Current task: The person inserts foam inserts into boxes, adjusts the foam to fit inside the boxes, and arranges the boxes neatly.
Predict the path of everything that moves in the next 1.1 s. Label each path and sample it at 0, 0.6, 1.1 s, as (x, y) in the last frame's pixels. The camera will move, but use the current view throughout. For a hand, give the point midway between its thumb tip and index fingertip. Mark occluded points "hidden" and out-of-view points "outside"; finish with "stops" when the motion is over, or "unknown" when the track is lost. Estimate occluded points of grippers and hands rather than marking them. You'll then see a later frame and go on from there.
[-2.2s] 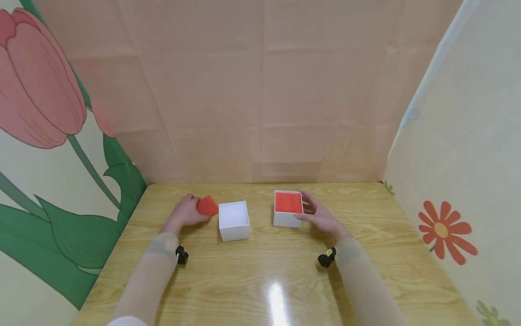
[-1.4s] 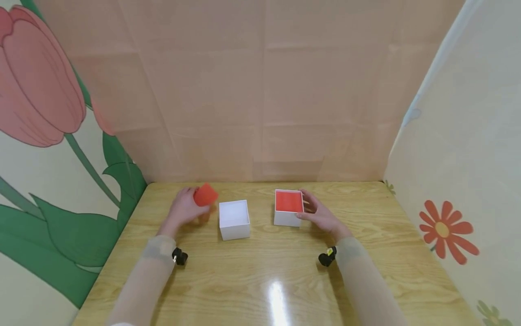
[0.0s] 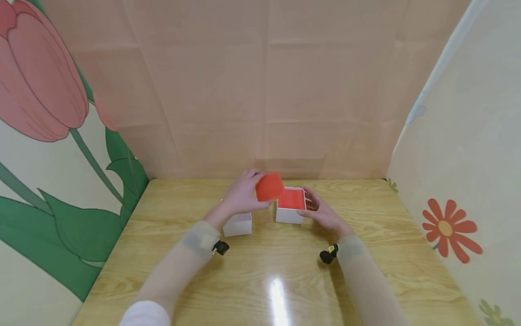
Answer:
red foam square: (269, 187) (291, 197) (294, 197)
left hand: (278, 188) (298, 196) (302, 196)

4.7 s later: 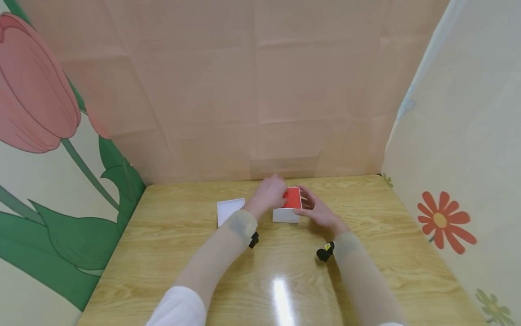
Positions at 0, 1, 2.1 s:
left hand: (294, 199) (276, 185) (234, 209)

